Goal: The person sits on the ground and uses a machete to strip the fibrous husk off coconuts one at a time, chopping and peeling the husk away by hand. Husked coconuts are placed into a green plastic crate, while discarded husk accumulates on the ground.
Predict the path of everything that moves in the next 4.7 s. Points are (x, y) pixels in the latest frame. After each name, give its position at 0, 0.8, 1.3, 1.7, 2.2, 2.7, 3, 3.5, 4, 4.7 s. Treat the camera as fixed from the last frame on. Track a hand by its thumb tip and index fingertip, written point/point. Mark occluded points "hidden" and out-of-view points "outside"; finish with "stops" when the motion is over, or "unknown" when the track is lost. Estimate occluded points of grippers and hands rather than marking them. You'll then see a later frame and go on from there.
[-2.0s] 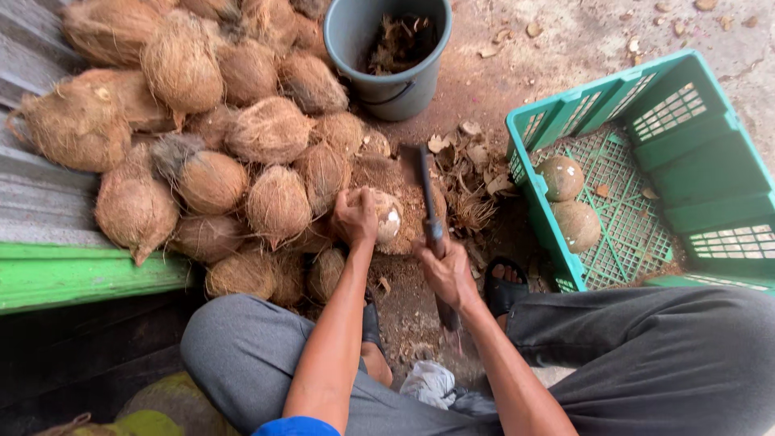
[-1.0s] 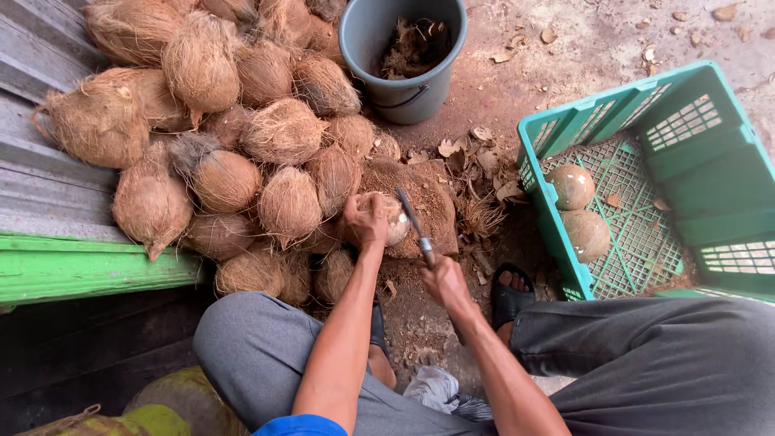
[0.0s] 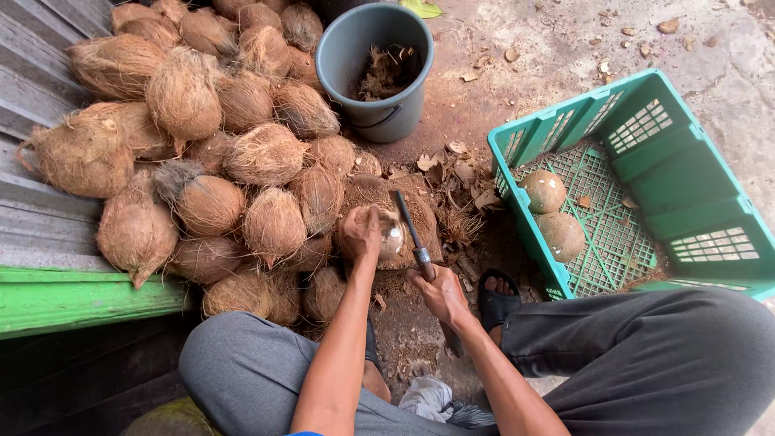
machete with wooden handle: (423, 258) (424, 253) (435, 238) (418, 260) (433, 238) (427, 240) (419, 257) (422, 261) (425, 246) (423, 266)
left hand: (376, 206)/(362, 210) (378, 199)/(370, 213) (371, 202)/(366, 212) (361, 207)/(361, 206) (367, 216)/(357, 216) (368, 218)/(359, 215) (367, 216)/(360, 214) (367, 218)/(360, 213) (364, 219)/(357, 213) (364, 219)/(345, 223)
right hand: (411, 273)/(419, 287) (408, 268)/(414, 277) (420, 253)/(435, 268) (408, 274)/(415, 290) (416, 254)/(422, 267) (414, 259)/(421, 272) (408, 268)/(422, 280) (413, 278)/(429, 293) (412, 263)/(428, 279) (414, 281)/(424, 293)

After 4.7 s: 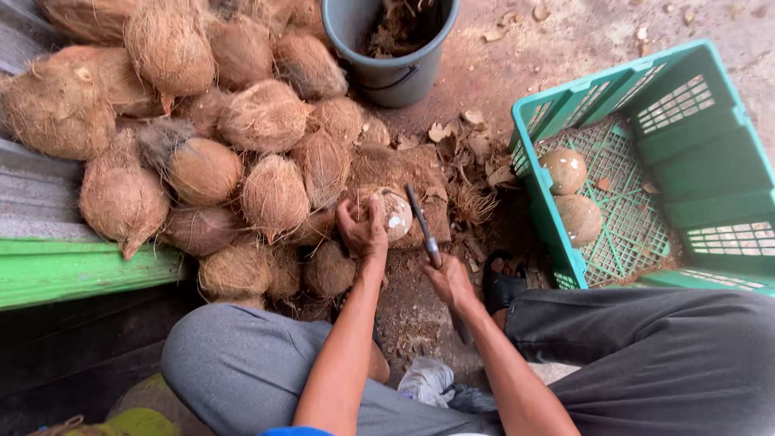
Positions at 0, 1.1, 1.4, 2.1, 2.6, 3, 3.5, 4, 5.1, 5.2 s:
machete with wooden handle: (432, 248) (434, 236) (435, 226) (435, 230) (439, 233) (440, 226) (430, 230) (448, 214) (444, 223) (429, 240)
left hand: (373, 197)/(352, 199) (383, 177)/(375, 180) (381, 179)/(373, 180) (391, 179)/(377, 176) (392, 179)/(382, 179) (371, 183)/(371, 187) (371, 191)/(372, 197) (364, 186)/(369, 189) (359, 193)/(366, 198) (361, 185)/(367, 191)
right hand: (422, 264)/(432, 276) (418, 247)/(428, 264) (420, 249)/(438, 264) (424, 242)/(436, 259) (425, 249)/(431, 255) (428, 246)/(430, 252) (423, 242)/(429, 259) (426, 235)/(433, 254) (424, 235)/(431, 256) (416, 257)/(429, 269)

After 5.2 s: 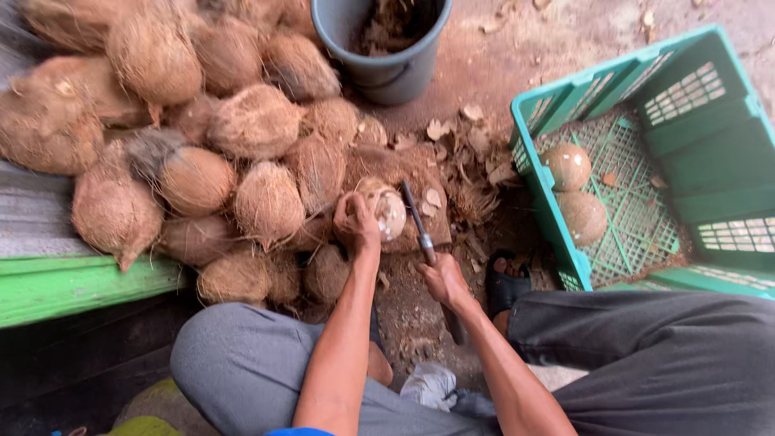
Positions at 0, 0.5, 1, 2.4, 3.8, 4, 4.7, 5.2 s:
machete with wooden handle: (426, 246) (428, 239) (444, 241) (449, 231) (440, 242) (440, 245) (437, 242) (433, 235)
left hand: (355, 191)/(362, 197) (354, 196)/(362, 201) (395, 199)/(366, 181) (385, 197)/(365, 191) (381, 205)/(349, 214) (392, 211)/(359, 200) (379, 183)/(371, 184) (378, 185)/(378, 190)
right hand: (413, 264)/(427, 276) (413, 255)/(416, 267) (427, 251)/(437, 265) (430, 251)/(439, 267) (424, 258)/(438, 264) (426, 261)/(440, 268) (420, 253)/(437, 268) (419, 253)/(430, 268)

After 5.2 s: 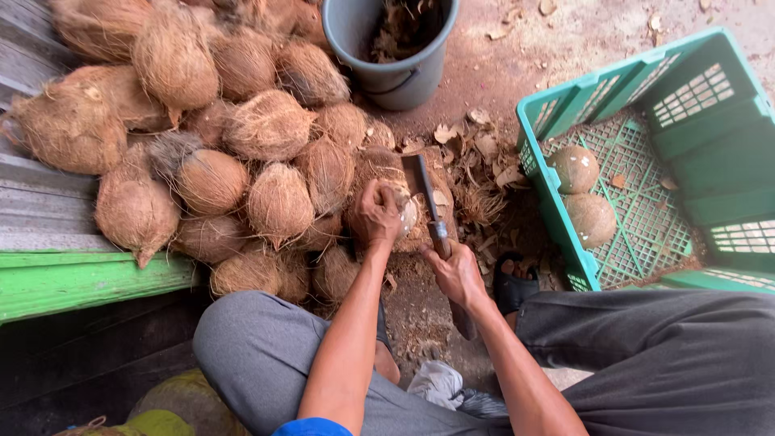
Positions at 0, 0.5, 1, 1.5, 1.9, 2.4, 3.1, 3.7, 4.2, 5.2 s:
machete with wooden handle: (438, 233) (441, 229) (438, 237) (440, 243) (451, 219) (457, 208) (429, 239) (434, 241) (434, 242) (449, 232)
left hand: (385, 184)/(386, 190) (388, 189)/(386, 193) (384, 186)/(378, 182) (379, 186)/(374, 184) (378, 185)/(375, 184) (376, 184)/(372, 180) (381, 181)/(369, 176) (379, 185)/(367, 187) (374, 184)/(366, 187) (393, 203)/(367, 194)
right hand: (425, 250)/(436, 266) (428, 245)/(438, 261) (428, 252)/(429, 262) (426, 256)/(447, 271) (434, 239)/(444, 255) (428, 232)/(434, 253) (418, 254)/(433, 269) (419, 257)/(420, 262) (418, 255)/(422, 269) (432, 251)/(437, 261)

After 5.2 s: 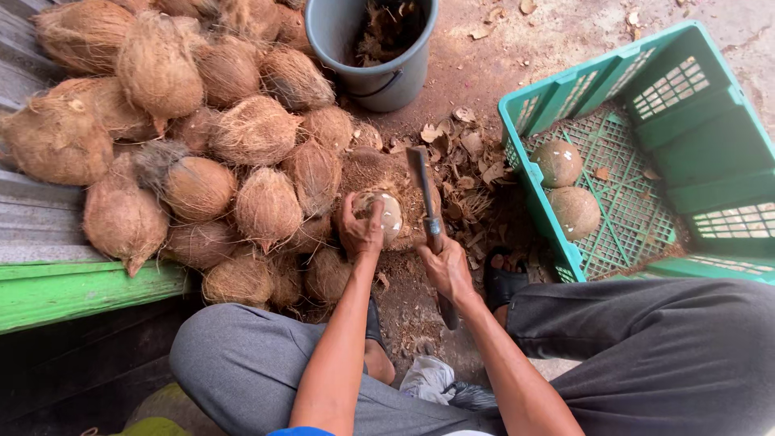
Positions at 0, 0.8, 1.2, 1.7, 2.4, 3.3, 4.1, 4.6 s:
machete with wooden handle: (434, 228) (425, 241) (449, 213) (448, 211) (422, 246) (428, 244) (439, 235) (434, 225)
left hand: (379, 201)/(354, 194) (389, 201)/(364, 192) (386, 200)/(366, 189) (385, 199)/(365, 188) (378, 195)/(362, 187) (375, 193)/(354, 189) (369, 191)/(354, 192) (365, 185)/(371, 196)
right hand: (418, 247)/(423, 256) (413, 258)/(420, 268) (429, 235)/(438, 249) (423, 232)/(429, 249) (407, 262)/(414, 271) (424, 260)/(431, 268) (427, 245)/(437, 249) (419, 235)/(428, 248)

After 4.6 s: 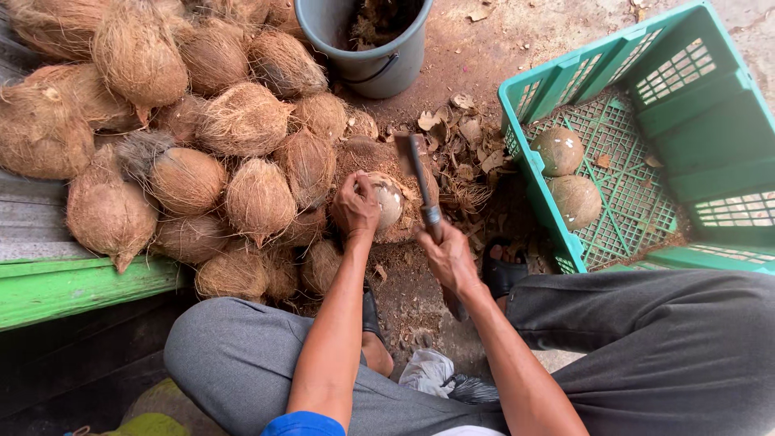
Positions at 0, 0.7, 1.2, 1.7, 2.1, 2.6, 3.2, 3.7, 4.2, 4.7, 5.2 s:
machete with wooden handle: (432, 218) (415, 222) (417, 229) (414, 226) (408, 223) (420, 218) (413, 220) (412, 224) (425, 225) (427, 227) (418, 226)
left hand: (361, 176)/(367, 187) (359, 177)/(370, 191) (363, 174)/(357, 186) (351, 172)/(356, 188) (350, 176)/(356, 188) (357, 178)/(364, 192) (353, 178)/(359, 193) (357, 180)/(361, 187) (373, 180)/(348, 175) (375, 178)/(357, 178) (364, 179)/(354, 181)
right hand: (417, 229)/(426, 241) (404, 236)/(418, 250) (400, 243)/(422, 257) (399, 236)/(410, 252) (402, 238)/(404, 245) (407, 234)/(417, 247) (403, 231)/(407, 242) (407, 240)/(409, 250) (410, 240)/(432, 250) (410, 236)/(427, 253) (404, 240)/(422, 253)

